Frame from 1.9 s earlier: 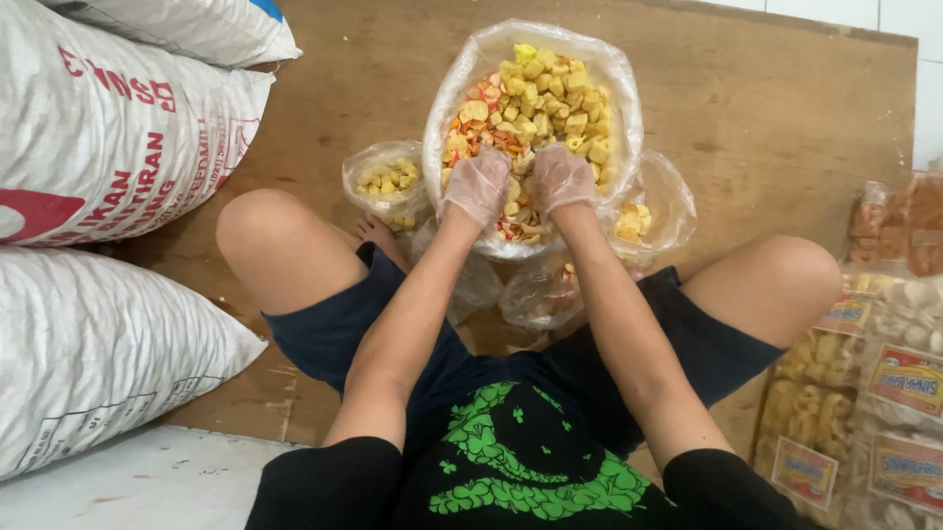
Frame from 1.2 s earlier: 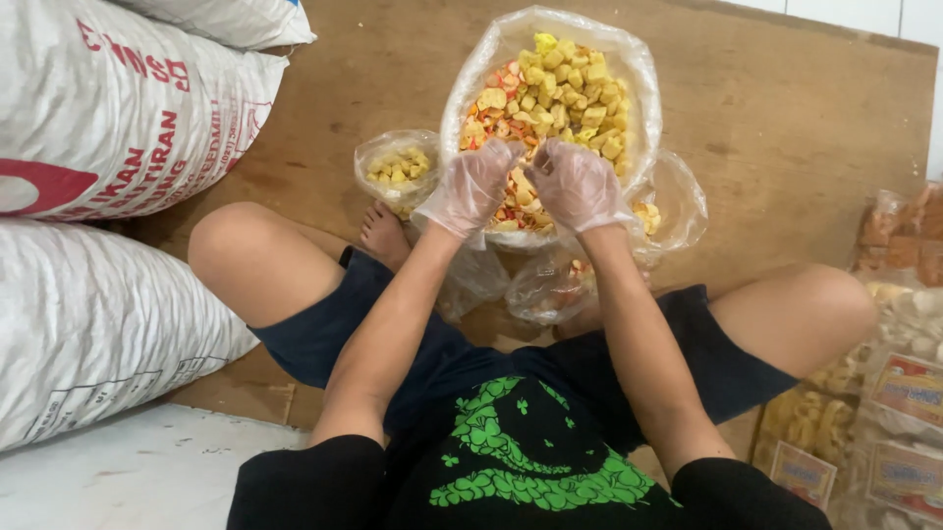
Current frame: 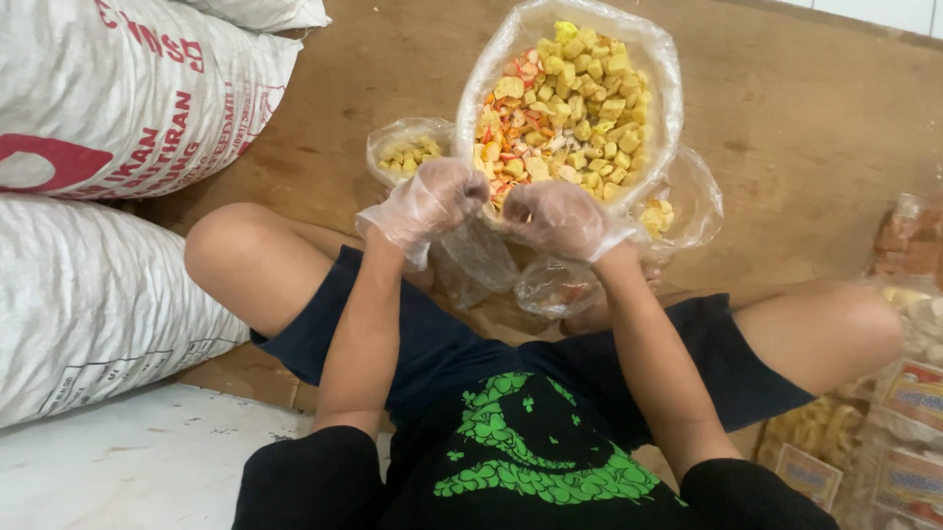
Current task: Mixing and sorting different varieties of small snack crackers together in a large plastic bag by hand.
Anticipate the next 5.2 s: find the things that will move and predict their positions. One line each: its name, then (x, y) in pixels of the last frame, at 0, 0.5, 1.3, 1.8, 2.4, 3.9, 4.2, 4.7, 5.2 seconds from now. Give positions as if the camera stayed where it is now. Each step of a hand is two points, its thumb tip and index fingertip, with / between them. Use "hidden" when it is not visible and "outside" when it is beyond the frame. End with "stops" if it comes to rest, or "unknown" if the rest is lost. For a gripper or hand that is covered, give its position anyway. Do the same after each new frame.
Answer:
small, nearly empty clear plastic bag: (474, 264) (474, 264) (477, 269) (478, 262) (445, 255) (432, 254) (457, 256) stops
left hand: (477, 205)/(485, 201) (452, 228)/(403, 204) (472, 233)/(467, 227) (457, 216)/(430, 183) (424, 204)/(383, 187) (414, 202)/(412, 198) (439, 145)/(439, 146) (515, 129)/(527, 117) (511, 161)/(516, 171)
right hand: (505, 232)/(512, 221) (490, 255)/(498, 238) (510, 216)/(521, 201) (516, 221)/(526, 203) (516, 214)/(526, 197) (520, 215)/(531, 198) (534, 198)/(541, 190) (590, 161)/(587, 156) (563, 165)/(556, 149)

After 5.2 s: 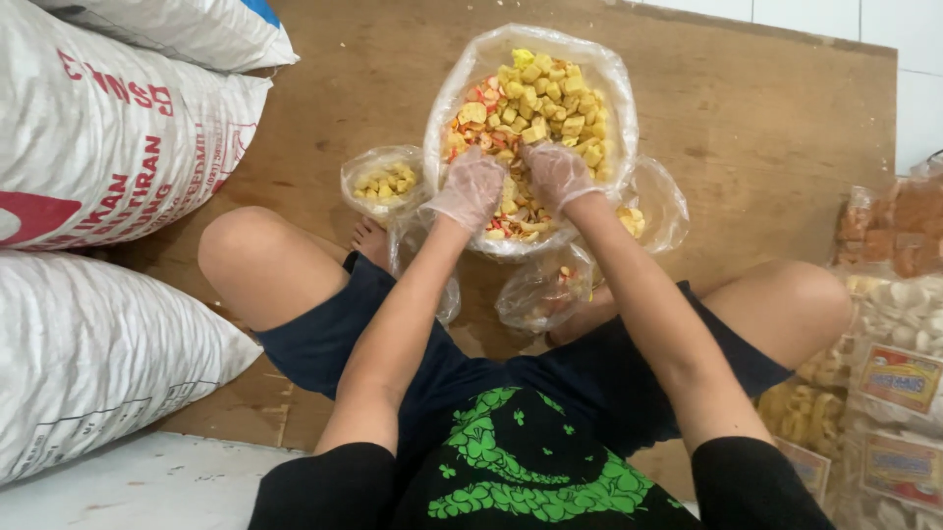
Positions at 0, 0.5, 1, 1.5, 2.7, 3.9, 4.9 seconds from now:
left hand: (484, 183)/(490, 192) (491, 184)/(490, 190) (493, 181)/(494, 186) (490, 178)/(482, 183) (361, 222)/(360, 235) (488, 177)/(490, 184) (494, 186)/(491, 189)
right hand: (533, 183)/(526, 169) (522, 190)/(530, 186) (516, 183)/(517, 178) (505, 171)/(509, 164) (406, 242)/(406, 229) (514, 188)/(505, 182) (518, 197)/(518, 197)

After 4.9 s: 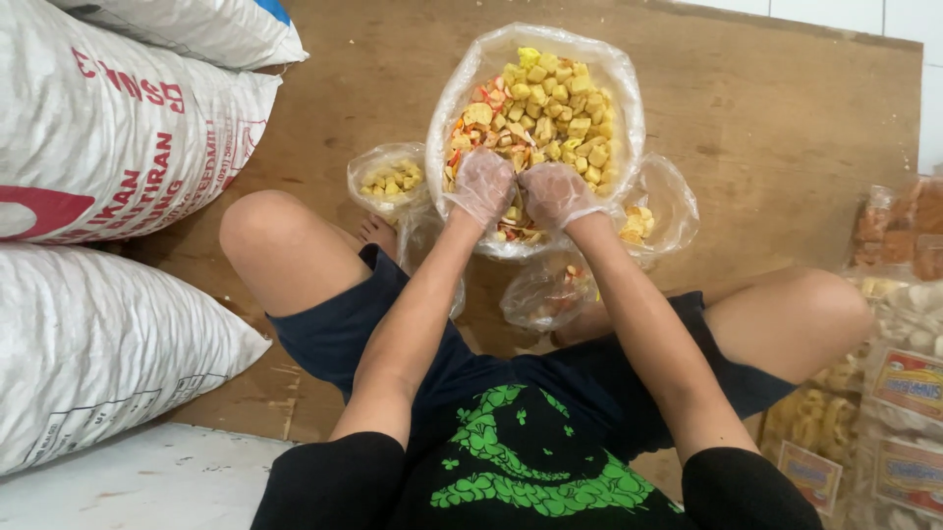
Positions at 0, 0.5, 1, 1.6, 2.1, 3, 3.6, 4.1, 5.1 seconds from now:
left hand: (505, 183)/(502, 186) (517, 166)/(511, 160) (522, 152)/(518, 157) (487, 169)/(475, 179) (377, 188)/(383, 197) (388, 216)/(373, 217) (476, 180)/(476, 169) (514, 165)/(523, 161) (504, 176)/(505, 182)
right hand: (528, 194)/(529, 194) (537, 173)/(541, 179) (530, 150)/(534, 152) (481, 172)/(482, 165) (419, 227)/(421, 212) (416, 230)/(422, 216) (503, 169)/(507, 161) (536, 188)/(531, 189) (551, 158)/(548, 164)

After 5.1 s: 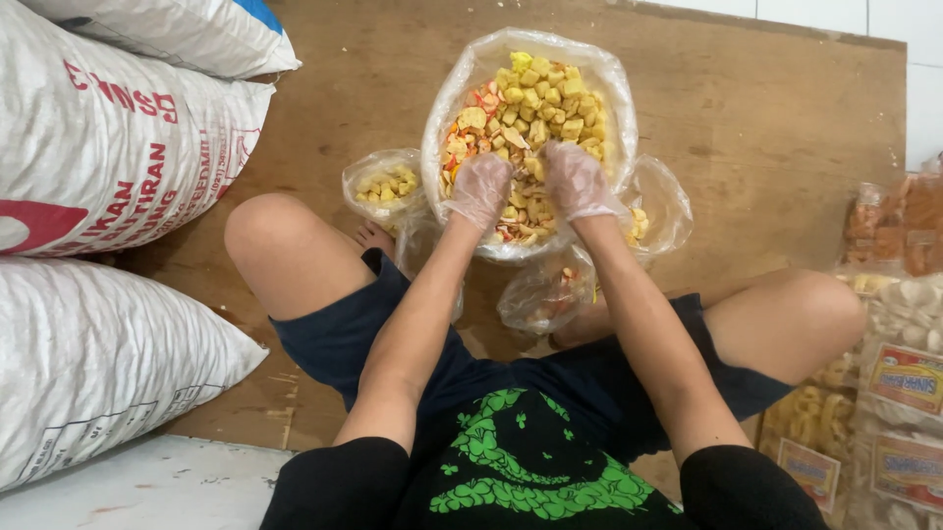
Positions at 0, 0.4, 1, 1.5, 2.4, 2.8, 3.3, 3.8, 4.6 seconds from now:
left hand: (499, 180)/(499, 187) (507, 176)/(511, 178) (501, 175)/(503, 179) (507, 176)/(507, 178) (514, 164)/(512, 173) (509, 152)/(512, 152) (535, 166)/(529, 177) (570, 219)/(556, 233) (582, 271)/(571, 266)
right hand: (544, 162)/(542, 168) (546, 190)/(541, 190) (533, 193)/(539, 196) (523, 183)/(530, 185) (530, 176)/(525, 171) (533, 157)/(528, 149) (534, 172)/(536, 161) (571, 238)/(584, 229) (591, 276)/(593, 264)

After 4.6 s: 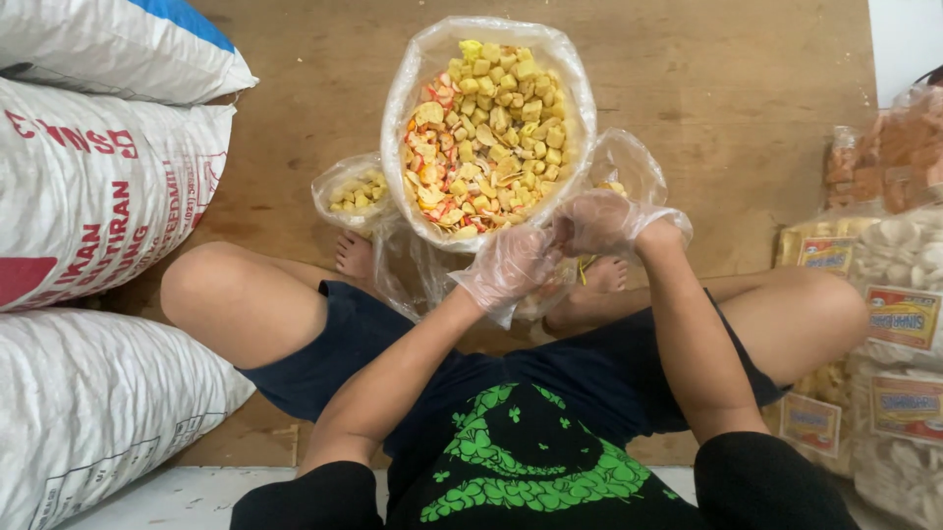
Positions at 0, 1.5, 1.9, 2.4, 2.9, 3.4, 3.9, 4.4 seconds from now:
left hand: (558, 254)/(546, 250) (439, 178)/(445, 179) (442, 175)/(447, 175) (443, 176)/(448, 175) (445, 172)/(449, 172) (442, 159)/(447, 150) (453, 159)/(455, 147) (459, 164)/(465, 155)
right hand: (567, 257)/(568, 245) (465, 174)/(454, 159) (438, 189)/(426, 164) (442, 185)/(440, 172) (453, 180)/(451, 172) (459, 172)/(454, 167) (471, 168)/(463, 160) (485, 162)/(466, 156)

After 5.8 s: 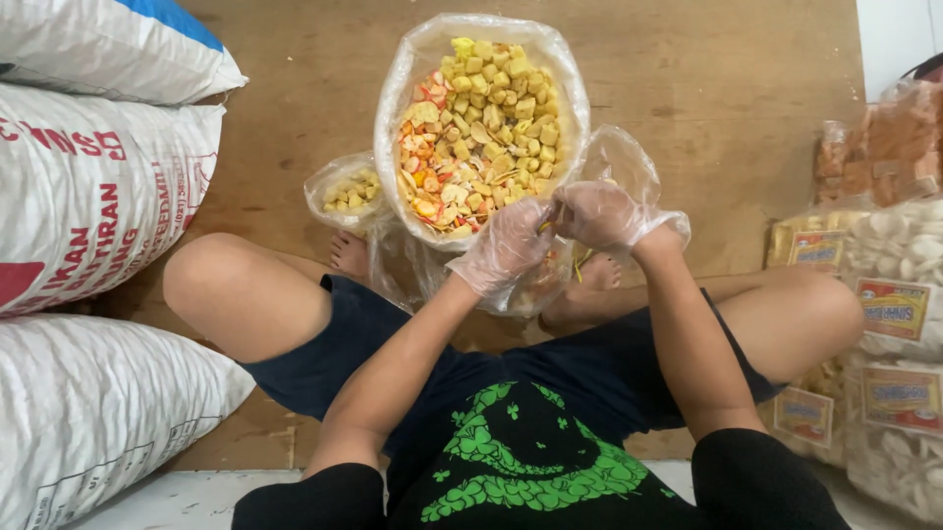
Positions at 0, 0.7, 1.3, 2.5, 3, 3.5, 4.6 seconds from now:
left hand: (547, 225)/(548, 220) (548, 225)/(553, 224) (466, 170)/(468, 170) (436, 177)/(430, 186) (408, 160)/(416, 159) (410, 163)/(416, 161) (440, 176)/(439, 183)
right hand: (554, 232)/(559, 217) (563, 233)/(567, 222) (515, 196)/(512, 183) (448, 187)/(439, 171) (439, 193)/(441, 185) (443, 201)/(440, 193) (469, 185)/(467, 176)

